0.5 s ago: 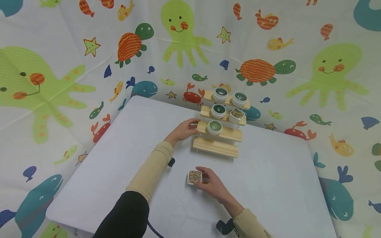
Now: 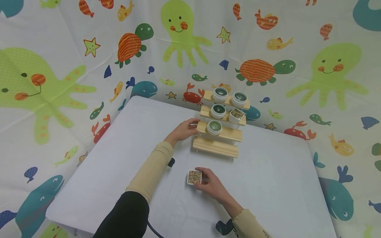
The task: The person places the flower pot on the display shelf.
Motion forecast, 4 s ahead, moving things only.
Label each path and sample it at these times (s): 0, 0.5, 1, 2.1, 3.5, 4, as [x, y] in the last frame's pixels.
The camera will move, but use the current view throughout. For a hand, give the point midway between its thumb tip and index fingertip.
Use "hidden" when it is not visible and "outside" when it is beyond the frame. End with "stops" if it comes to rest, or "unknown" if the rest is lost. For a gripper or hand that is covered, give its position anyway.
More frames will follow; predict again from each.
square white flower pot with pebbles: [195, 177] [195, 177] [205, 166] [227, 144] [233, 133] [232, 131]
right hand: [191, 178] [191, 177] [202, 166] [224, 144] [231, 132] [230, 130]

